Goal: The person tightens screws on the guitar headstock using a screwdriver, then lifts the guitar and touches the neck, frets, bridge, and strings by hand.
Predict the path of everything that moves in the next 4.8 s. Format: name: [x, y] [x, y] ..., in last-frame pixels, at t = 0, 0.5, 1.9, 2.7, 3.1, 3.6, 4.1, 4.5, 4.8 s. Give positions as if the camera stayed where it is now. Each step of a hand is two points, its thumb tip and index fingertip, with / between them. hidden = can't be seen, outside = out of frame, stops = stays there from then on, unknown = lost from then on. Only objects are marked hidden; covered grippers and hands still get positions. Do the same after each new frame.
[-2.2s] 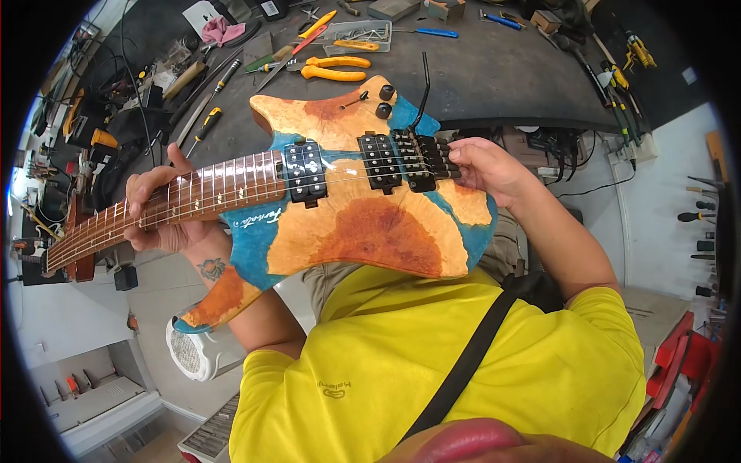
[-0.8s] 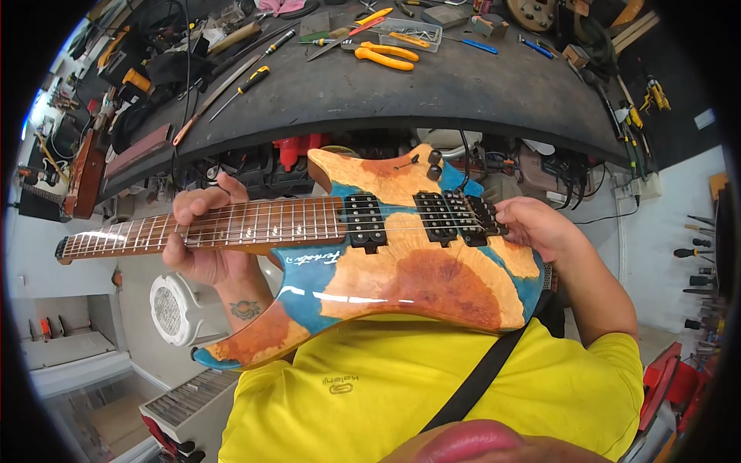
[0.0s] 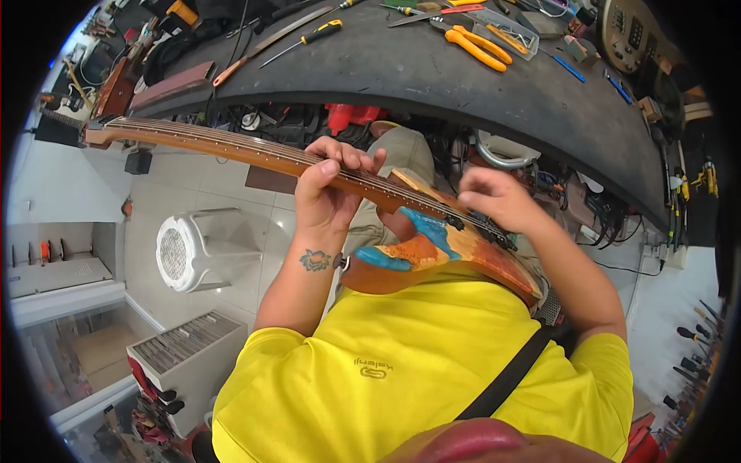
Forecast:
blue and wood headless electric guitar: [423, 231] [416, 203] [423, 200] [421, 195] [420, 197] [422, 198] [422, 194] [427, 197] [426, 201]
left hand: [332, 160]/[336, 157] [181, 147]/[217, 99] [133, 117]/[161, 98] [139, 122]/[165, 92] [140, 126]/[154, 102] [145, 115]/[169, 76] [146, 119]/[158, 78] [158, 98]/[173, 75] [204, 104]/[222, 89]
right hand: [461, 196]/[469, 196] [451, 195]/[449, 192] [453, 196]/[449, 191] [460, 198]/[452, 189] [457, 196]/[448, 188] [458, 195]/[451, 191] [468, 184]/[473, 199] [449, 188]/[459, 195] [449, 188]/[454, 193]

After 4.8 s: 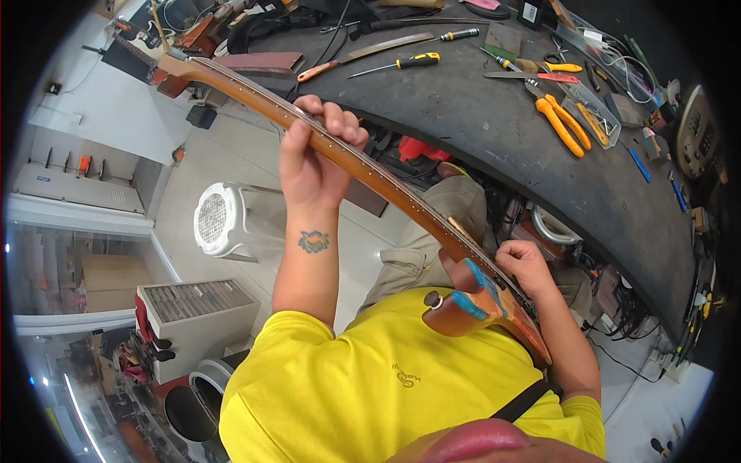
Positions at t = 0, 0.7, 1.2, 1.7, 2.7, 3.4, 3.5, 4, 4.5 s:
blue and wood headless electric guitar: [472, 272] [484, 284] [485, 289] [478, 289] [479, 288] [479, 288] [479, 288] [474, 293] [477, 298]
left hand: [291, 118]/[313, 107] [286, 130]/[294, 122] [264, 161]/[273, 150] [256, 179]/[264, 167] [255, 181]/[262, 169] [256, 180]/[263, 169] [256, 181]/[263, 169] [255, 193]/[261, 178] [276, 182]/[265, 176]
right hand: [496, 255]/[498, 260] [522, 251]/[520, 260] [537, 291]/[540, 301] [545, 301]/[545, 304] [543, 297]/[542, 304] [542, 296]/[544, 304] [542, 297]/[544, 304] [546, 302]/[543, 311] [551, 309]/[544, 314]

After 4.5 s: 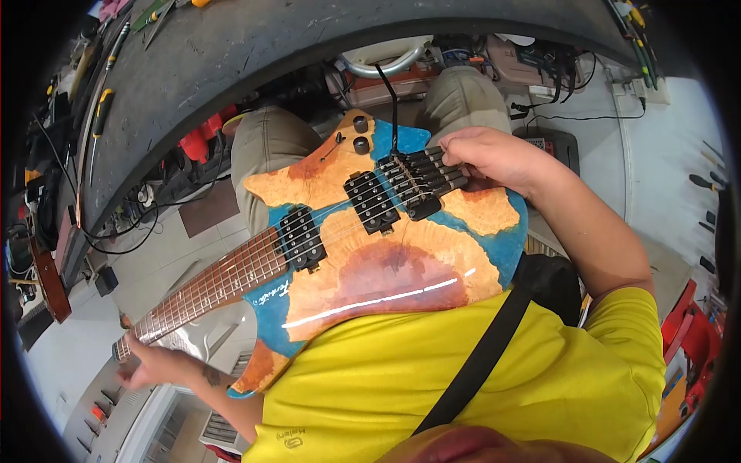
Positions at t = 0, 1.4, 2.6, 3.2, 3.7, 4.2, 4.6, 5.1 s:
blue and wood headless electric guitar: [330, 237] [350, 228] [345, 241] stops
left hand: [124, 333]/[121, 333] [335, 236]/[327, 210] [334, 234]/[319, 213] stops
right hand: [444, 151]/[441, 163] [430, 135]/[425, 139] [430, 133]/[434, 149] [432, 129]/[437, 145] [431, 135]/[428, 138] stops

